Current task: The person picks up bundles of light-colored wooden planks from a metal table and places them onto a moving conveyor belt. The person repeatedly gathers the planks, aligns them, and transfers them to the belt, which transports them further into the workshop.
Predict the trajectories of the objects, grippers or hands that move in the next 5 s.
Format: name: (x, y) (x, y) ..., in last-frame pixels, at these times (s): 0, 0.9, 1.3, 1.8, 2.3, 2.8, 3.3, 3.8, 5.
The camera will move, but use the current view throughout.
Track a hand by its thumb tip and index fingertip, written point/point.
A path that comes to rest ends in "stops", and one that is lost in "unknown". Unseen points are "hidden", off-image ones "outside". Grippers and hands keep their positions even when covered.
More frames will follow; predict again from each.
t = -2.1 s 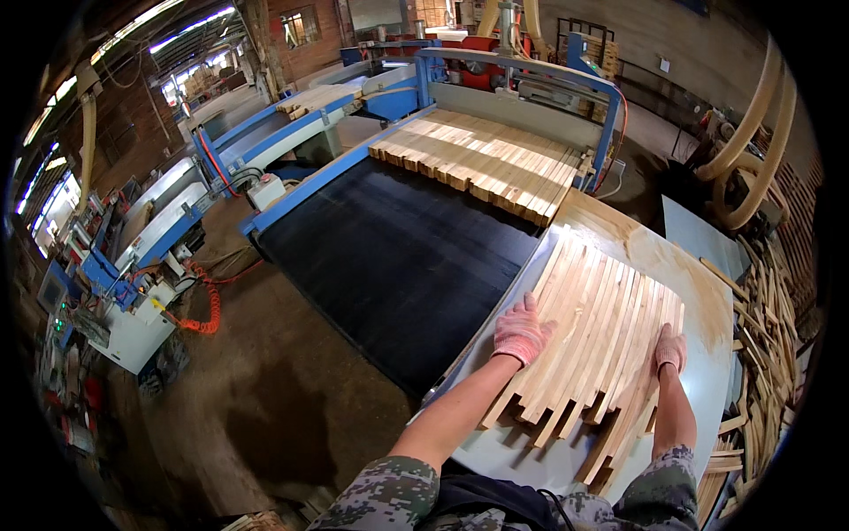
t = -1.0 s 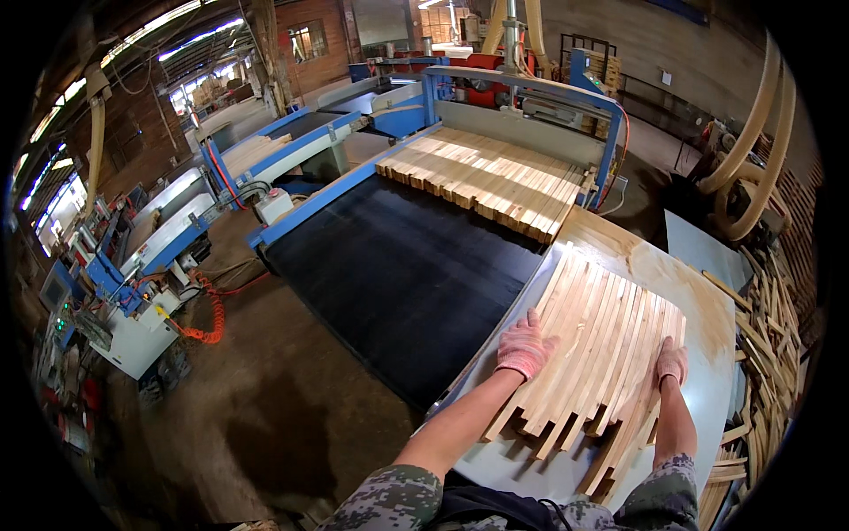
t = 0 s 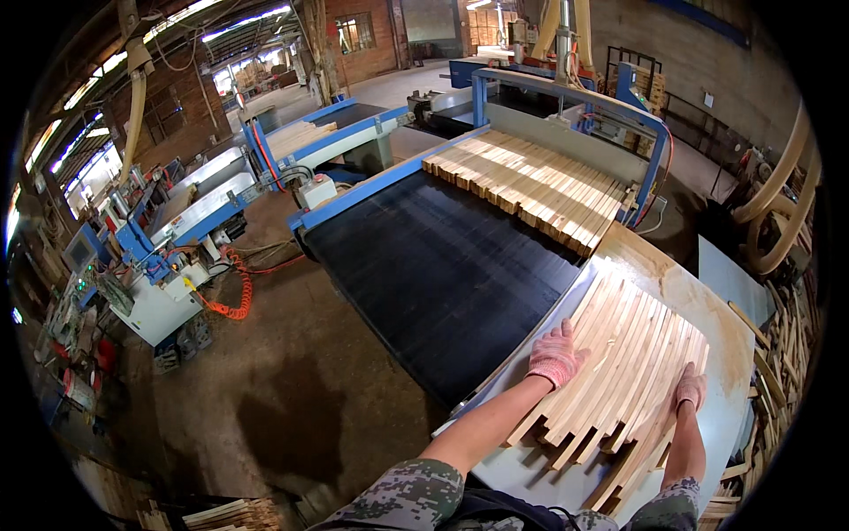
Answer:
bundle of pale wooden planks: (624, 372) (630, 364) (631, 364) (617, 373) (615, 380) (615, 381) (617, 383) (513, 295) hidden
left hand: (586, 352)/(562, 318) (588, 353)/(564, 319) (589, 351)/(564, 320) (582, 354)/(558, 319) (576, 353)/(555, 316) (566, 353)/(555, 322) (577, 349)/(555, 319) (451, 270)/(434, 249) (528, 513)/(540, 515)
right hand: (693, 362)/(700, 378) (693, 362)/(701, 377) (695, 362)/(700, 374) (692, 364)/(699, 378) (689, 370)/(698, 385) (683, 403)/(680, 423) (671, 410)/(667, 425) (543, 342)/(552, 347) outside

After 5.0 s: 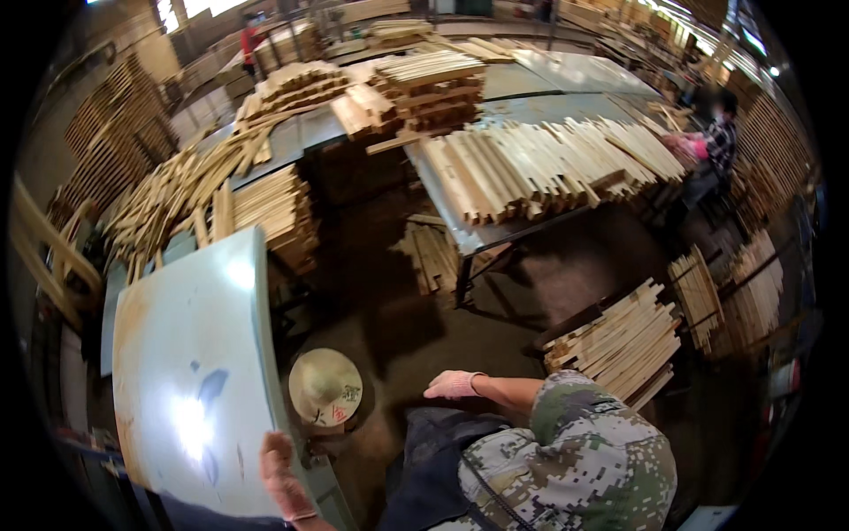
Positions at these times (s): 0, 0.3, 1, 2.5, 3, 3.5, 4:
bundle of knotty pale wooden planks: (511, 166) (511, 166) (511, 166) (545, 170) (523, 175) (521, 167) (483, 164)
left hand: (268, 452)/(268, 433) (388, 380)/(389, 377) (430, 236)/(422, 238) (503, 182)/(481, 185) (477, 173)/(455, 168) (488, 169)/(473, 169) (463, 173)/(439, 177)
right hand: (426, 395)/(435, 400) (499, 386)/(506, 396) (521, 285)/(532, 287) (592, 182)/(603, 178) (566, 167)/(574, 181) (563, 167)/(577, 182) (538, 159)/(552, 171)

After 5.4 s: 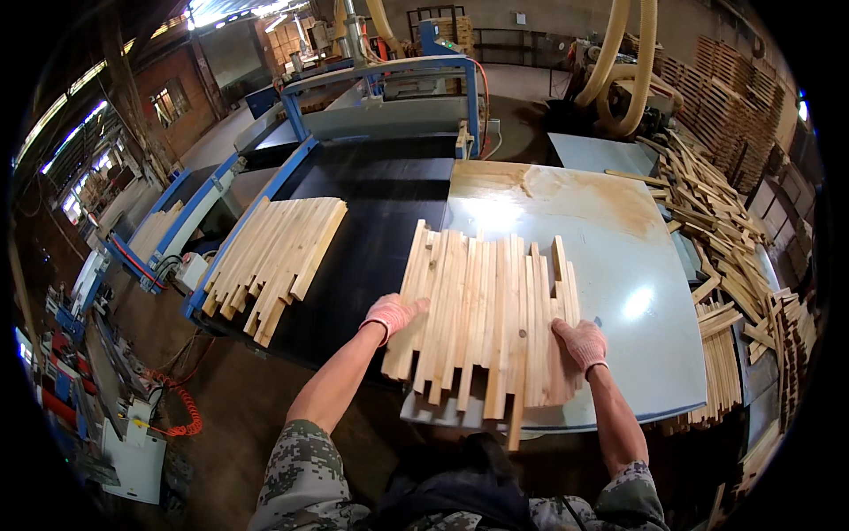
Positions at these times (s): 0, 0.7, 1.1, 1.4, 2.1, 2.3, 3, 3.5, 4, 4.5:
bundle of knotty pale wooden planks: (484, 319) (408, 289) (418, 287) (409, 283) (419, 158) stops
small bunch of wooden strips: (562, 312) (452, 273) (452, 269) (486, 277) (490, 279) (490, 279) (484, 271) (481, 293) stops
left hand: (429, 304)/(401, 303) (345, 278)/(320, 259) (348, 290)/(331, 261) (346, 292)/(330, 262) (229, 269)/(211, 255) (203, 271)/(184, 262) (212, 277)/(221, 268) (301, 366)/(328, 378) (419, 373)/(428, 348) (496, 442)/(503, 402)
right hand: (556, 322)/(575, 336) (434, 289)/(467, 284) (430, 288)/(471, 259) (469, 287)/(509, 262) (429, 305)/(432, 305) (442, 302)/(456, 291) (465, 319)/(483, 299) (457, 389)/(471, 373) (462, 399)/(473, 373) (520, 514)/(530, 501)

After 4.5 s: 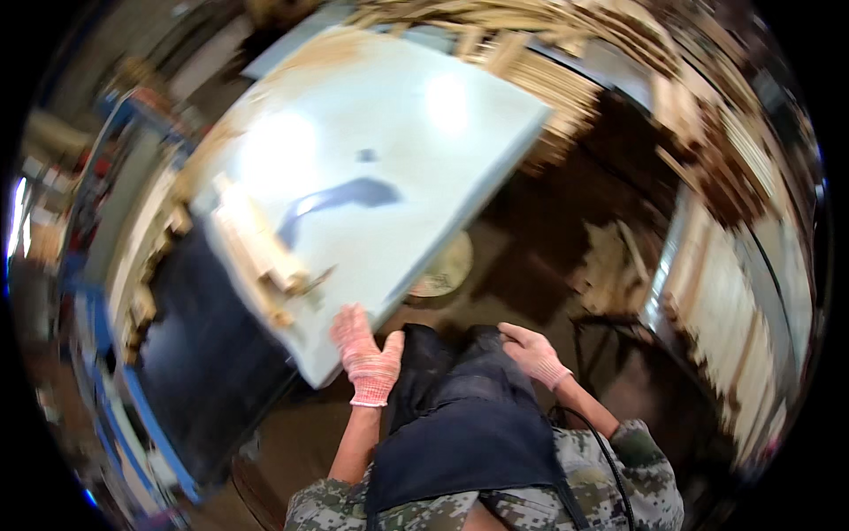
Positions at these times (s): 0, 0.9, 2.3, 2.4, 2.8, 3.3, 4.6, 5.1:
thick stack of pinkish wooden planks: hidden (693, 96) (690, 93) (688, 93) (681, 76) (688, 70) (678, 53) (621, 31)
left hand: (396, 333)/(357, 302) (577, 210)/(565, 199) (646, 125)/(633, 123) (650, 126)/(637, 123) (640, 104)/(629, 100) (638, 97)/(629, 88) (641, 89)/(618, 79) (592, 76)/(552, 71)
right hand: (508, 348)/(503, 330) (594, 321)/(593, 318) (685, 181)/(676, 191) (685, 184)/(674, 192) (660, 156)/(658, 161) (684, 128)/(684, 135) (664, 122)/(658, 120) (607, 67)/(596, 67)

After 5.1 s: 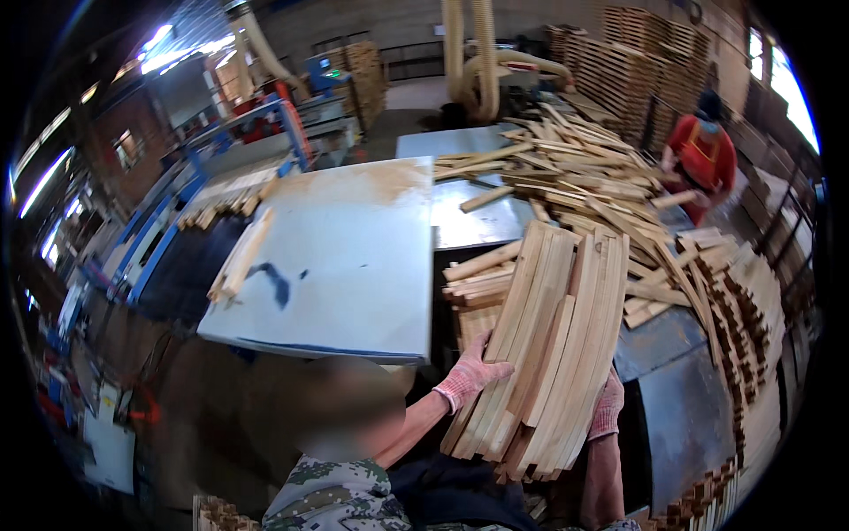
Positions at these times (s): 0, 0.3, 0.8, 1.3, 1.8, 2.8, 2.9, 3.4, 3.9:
thick stack of pinkish wooden planks: (547, 348) (404, 336) (315, 308) (292, 271) (275, 259) hidden hidden hidden hidden
left hand: (512, 369)/(492, 333) (367, 347)/(359, 329) (295, 303)/(288, 300) (269, 268)/(258, 267) (251, 276)/(252, 274) (379, 432)/(389, 433) (414, 450)/(424, 447) (504, 467)/(508, 463) (580, 413)/(576, 412)
right hand: (604, 368)/(599, 359) (467, 333)/(462, 326) (349, 291)/(355, 283) (317, 269)/(335, 262) (309, 264)/(324, 258) (436, 493)/(435, 496) (453, 503)/(448, 505) (522, 463)/(525, 461) (589, 495)/(583, 505)

